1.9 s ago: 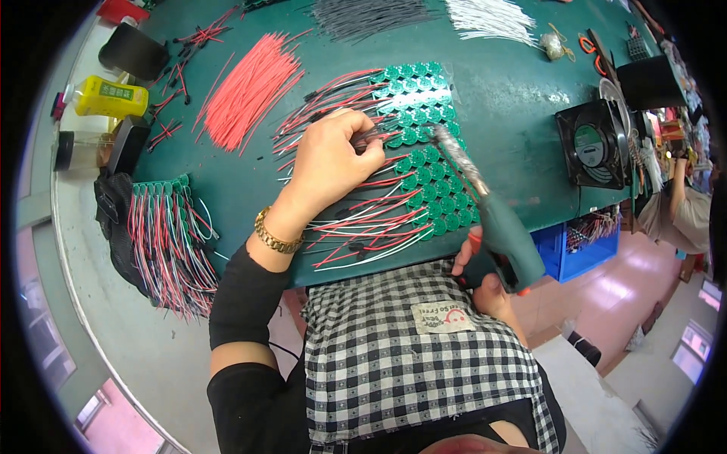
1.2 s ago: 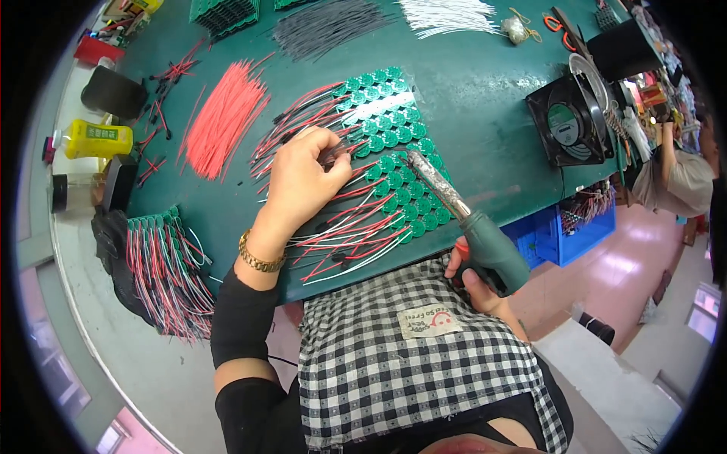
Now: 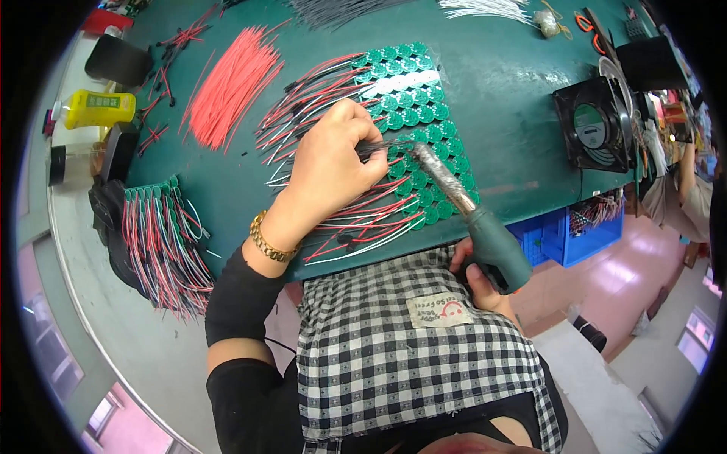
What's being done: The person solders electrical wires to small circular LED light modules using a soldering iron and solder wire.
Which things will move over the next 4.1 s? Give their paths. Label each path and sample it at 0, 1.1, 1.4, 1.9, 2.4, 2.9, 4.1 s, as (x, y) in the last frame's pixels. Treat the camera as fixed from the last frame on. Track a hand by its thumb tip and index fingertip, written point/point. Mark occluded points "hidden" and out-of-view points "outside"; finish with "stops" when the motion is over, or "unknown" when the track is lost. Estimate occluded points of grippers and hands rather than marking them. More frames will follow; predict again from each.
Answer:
green soldering gun: (488, 232) (501, 244) (496, 250) (491, 248) (506, 248) (509, 257) (506, 267)
bunch of black wires: (370, 148) (370, 166) (368, 176) (370, 175) (370, 177) (371, 177) (379, 192)
left hand: (378, 153)/(373, 144) (380, 173)/(373, 157) (379, 173)/(374, 170) (379, 172)/(375, 170) (377, 172)/(374, 172) (382, 175)/(377, 173) (387, 192)/(380, 190)
right hand: (464, 270)/(462, 248) (477, 275)/(472, 262) (471, 282)/(468, 268) (467, 282)/(464, 268) (479, 283)/(472, 261) (485, 286)/(479, 269) (469, 293)/(468, 280)

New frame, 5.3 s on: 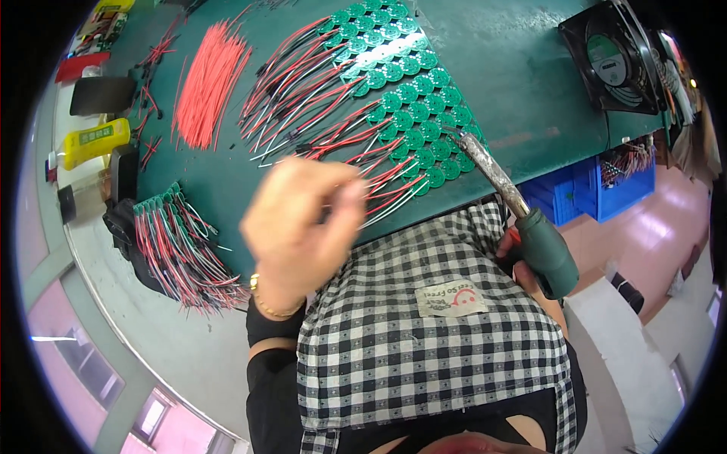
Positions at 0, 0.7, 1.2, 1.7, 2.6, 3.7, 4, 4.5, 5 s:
green soldering gun: (538, 233) (526, 243) (534, 248) (542, 241) (543, 259) (550, 256) (547, 232) (547, 214) (563, 181)
bunch of black wires: (329, 208) (378, 193) (377, 195) (377, 197) (393, 207) (386, 213) hidden hidden hidden
left hand: (355, 182)/(352, 177) (382, 186)/(381, 183) unknown
right hand: (512, 259)/(507, 239) (498, 270)/(502, 242) (502, 264)/(506, 249) (514, 271)/(507, 239) (514, 290)/(514, 262) (515, 281)/(513, 271) (528, 267)/(515, 235) (530, 256)/(527, 212) (547, 220)/(543, 178)

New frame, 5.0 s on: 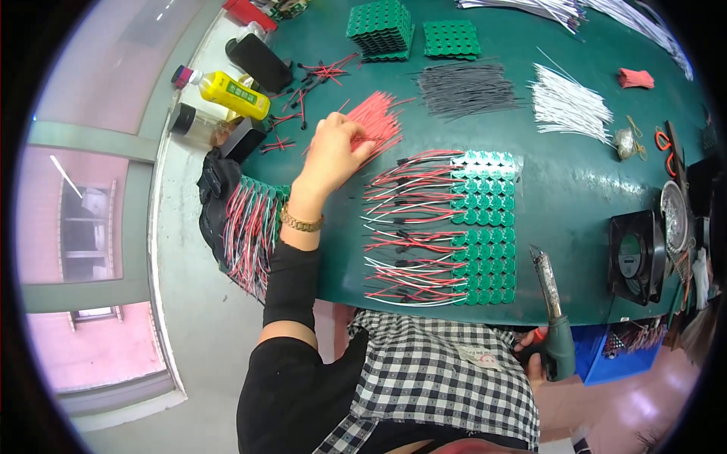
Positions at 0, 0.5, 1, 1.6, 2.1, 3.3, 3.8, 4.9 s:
green soldering gun: (559, 333) (565, 330) (566, 336) (548, 349) (545, 341) (541, 331) (539, 326) (546, 225)
bunch of white wires: hidden hidden hidden (588, 104) (599, 109) (516, 110) (502, 85) (438, 146)
left hand: (368, 144)/(360, 137) (369, 143)/(368, 139) (442, 85)/(440, 80) (588, 113)/(586, 107) (595, 110)/(588, 104) (508, 147)/(504, 133) (533, 135)/(529, 119) (447, 148)/(447, 142)
right hand: (535, 355)/(546, 327) (543, 355)/(549, 322) (542, 359)/(548, 327) (515, 366)/(532, 333) (513, 357)/(532, 324) (512, 345)/(523, 317) (511, 339)/(520, 316) (514, 278)/(523, 240)

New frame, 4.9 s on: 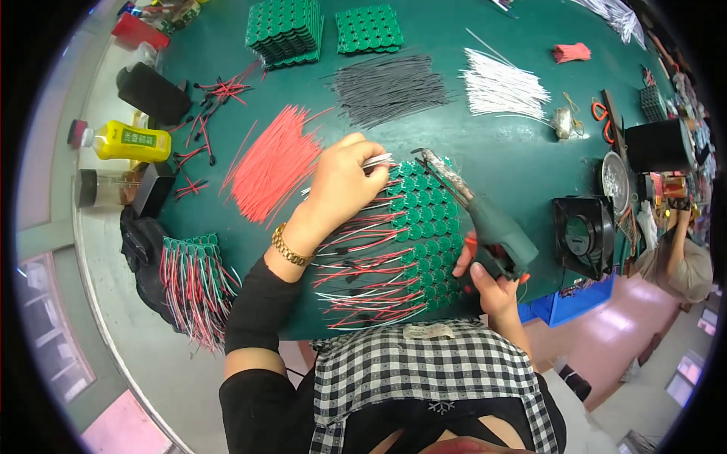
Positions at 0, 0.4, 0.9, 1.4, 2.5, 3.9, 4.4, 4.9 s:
green soldering gun: (488, 219) (490, 241) (488, 242) (506, 240) (495, 231) (509, 232) (509, 245) (499, 251)
bunch of white wires: (374, 162) (383, 170) (384, 170) (385, 170) (388, 170) (387, 170) (381, 166) (386, 182)
left hand: (383, 163)/(382, 156) (389, 174)/(388, 168) (388, 173)/(388, 167) (390, 174)/(387, 168) (392, 173)/(389, 168) (392, 173)/(390, 167) (387, 174)/(384, 157) (392, 182)/(389, 178)
right hand: (471, 270)/(470, 234) (469, 286)/(468, 251) (465, 284)/(464, 264) (477, 286)/(477, 254) (473, 278)/(472, 250) (489, 280)/(484, 246) (487, 291)/(485, 257) (478, 300)/(476, 264)

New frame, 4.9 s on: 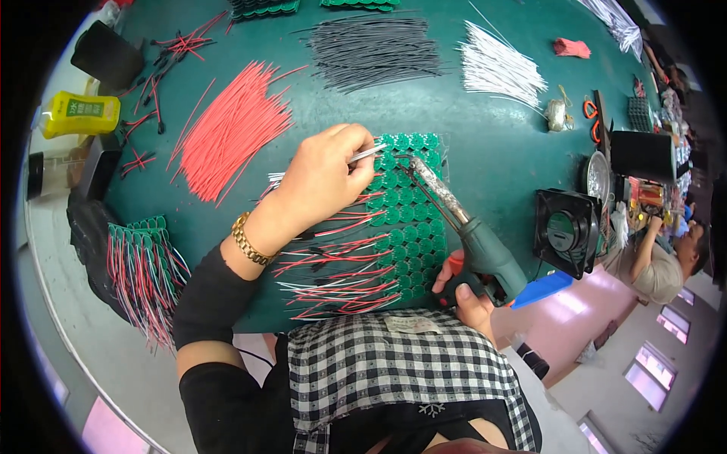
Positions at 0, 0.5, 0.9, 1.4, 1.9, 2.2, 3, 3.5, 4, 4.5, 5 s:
green soldering gun: (480, 242) (471, 242) (466, 242) (493, 240) (503, 237) (503, 234) (490, 242) (465, 251) (458, 248) (484, 252) (501, 246)
bunch of white wires: (361, 155) (365, 158) (364, 158) (367, 155) (384, 148) (384, 145) (361, 166) (361, 167) (362, 166) (361, 163) (361, 145)
left hand: (368, 156)/(366, 150) (369, 161)/(365, 157) (370, 162)/(364, 159) (369, 162)/(367, 154) (379, 161)/(371, 157) (379, 161)/(371, 157) (367, 172)/(367, 159) (365, 181)/(359, 179) (364, 181)/(359, 178) (364, 177)/(359, 171) (365, 152)/(355, 152)
right hand: (456, 292)/(453, 252) (447, 287)/(448, 259) (444, 289)/(442, 261) (465, 287)/(464, 246) (477, 282)/(477, 244) (478, 276)/(478, 238) (468, 288)/(466, 250) (447, 293)/(445, 267) (439, 293)/(438, 275) (459, 299)/(460, 261) (480, 290)/(472, 256)

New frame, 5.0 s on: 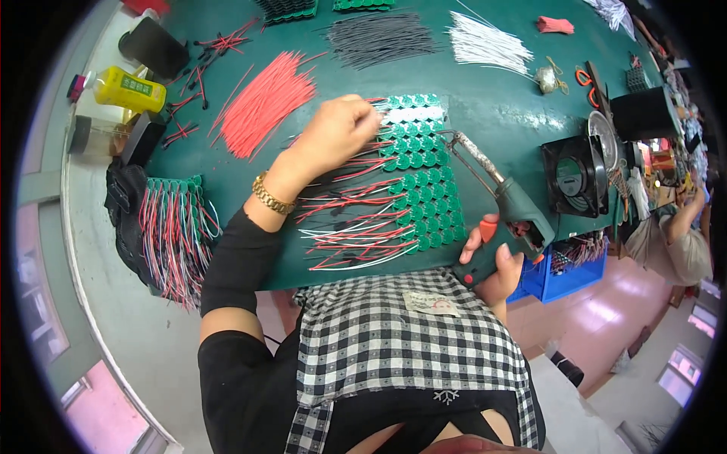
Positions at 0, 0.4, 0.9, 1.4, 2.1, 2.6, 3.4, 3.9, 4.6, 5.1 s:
green soldering gun: (516, 200) (492, 204) (478, 204) (477, 197) (511, 219) (492, 215) (471, 216) (486, 225) (492, 241) (480, 237)
bunch of white wires: (374, 115) (376, 130) (378, 132) (381, 129) (378, 125) (381, 129) (377, 148) (377, 143) (377, 158) (386, 155)
left hand: (378, 120)/(369, 122) (390, 134)/(386, 124) (384, 139)/(378, 133) (384, 135)/(378, 129) (382, 132)/(376, 126) (379, 133)/(383, 122) (377, 150)/(372, 145) (377, 148)/(373, 140) (381, 160)/(378, 153) (389, 163)/(384, 159)
right hand: (500, 246)/(490, 215) (488, 251)/(467, 216) (459, 254)/(454, 223) (460, 248)/(454, 225) (476, 258)/(483, 225) (460, 259)/(465, 224) (445, 261)/(449, 231) (449, 256)/(451, 237) (464, 270)/(470, 240) (454, 264)/(456, 249)

